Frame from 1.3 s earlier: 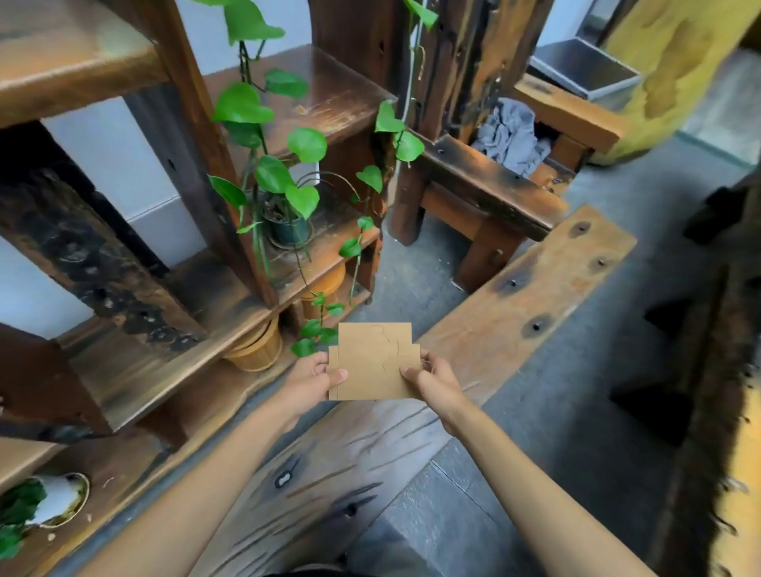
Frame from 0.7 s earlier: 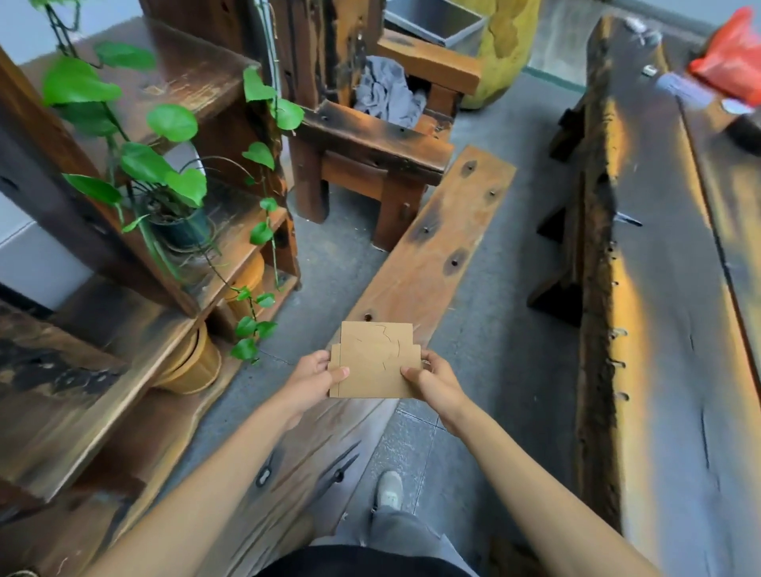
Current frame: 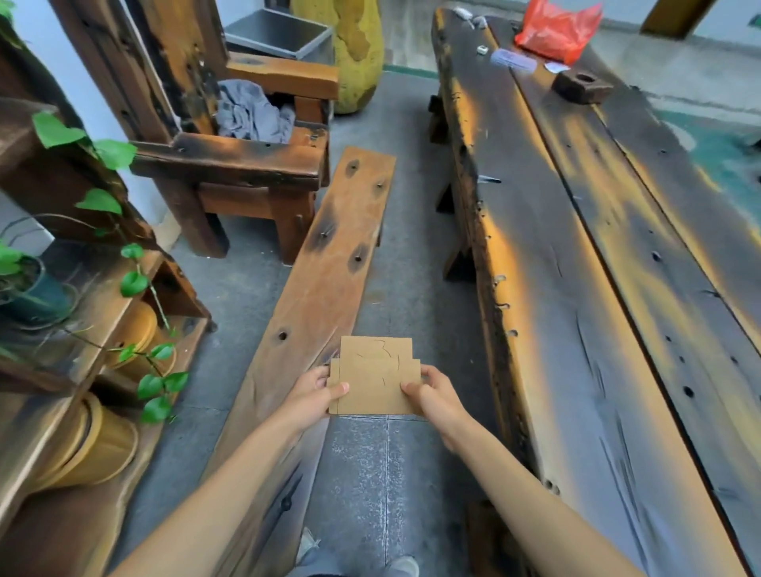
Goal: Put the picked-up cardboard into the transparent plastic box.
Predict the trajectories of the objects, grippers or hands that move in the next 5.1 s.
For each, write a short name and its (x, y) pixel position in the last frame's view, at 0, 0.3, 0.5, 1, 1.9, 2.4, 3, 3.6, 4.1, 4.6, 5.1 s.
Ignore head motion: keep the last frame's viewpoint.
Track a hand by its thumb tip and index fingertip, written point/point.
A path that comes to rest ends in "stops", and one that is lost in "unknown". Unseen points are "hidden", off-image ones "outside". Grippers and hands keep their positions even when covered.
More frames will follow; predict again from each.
flat brown die-cut cardboard: (375, 376) (416, 377) (440, 382) (507, 414) (573, 470) (638, 554) outside outside outside outside outside
left hand: (344, 391)/(344, 378) (388, 386)/(389, 375) (412, 389)/(412, 378) (476, 415)/(474, 403) (544, 453)/(546, 446) (610, 524)/(610, 513) outside outside outside outside outside
right hand: (406, 385)/(406, 373) (447, 390)/(447, 379) (471, 397)/(470, 385) (539, 434)/(541, 422) (598, 505)/(604, 499) outside outside outside outside outside outside

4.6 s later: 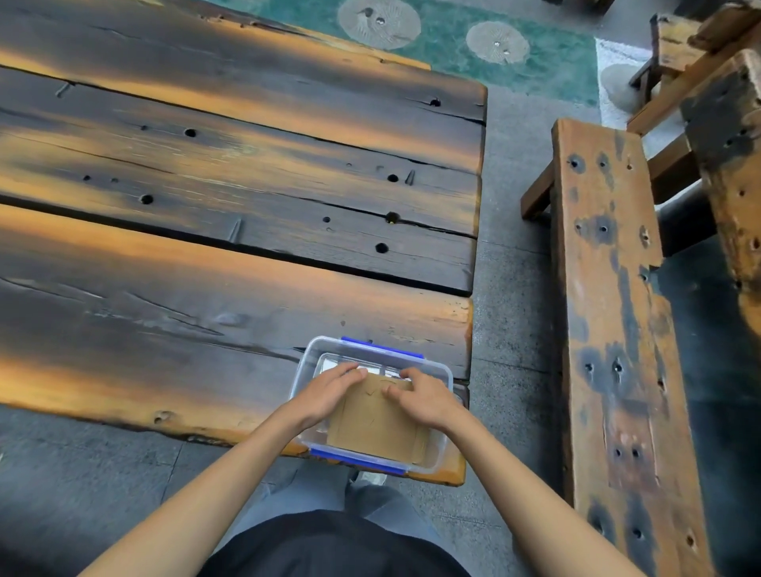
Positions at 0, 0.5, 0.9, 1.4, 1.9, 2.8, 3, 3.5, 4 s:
flat brown die-cut cardboard: (378, 418) (380, 414) (387, 421) (380, 416) (377, 392) (384, 394) stops
clear plastic box with blue latches: (371, 404) (369, 402) (372, 405) (368, 403) (365, 382) stops
left hand: (365, 367)/(364, 364) (362, 360)/(378, 379) (389, 377)/(374, 361) (367, 357)/(371, 367) (376, 388)/(349, 337) (376, 384)/(371, 341) (368, 383)/(369, 353) (367, 388)/(367, 354) (368, 382)/(366, 339)
right hand: (385, 386)/(400, 372) (394, 387)/(408, 380) (407, 376)/(404, 390) (417, 374)/(413, 368) (384, 347)/(393, 342) (402, 373)/(405, 351) (404, 378)/(405, 353) (407, 379)/(408, 359) (411, 378)/(414, 356)

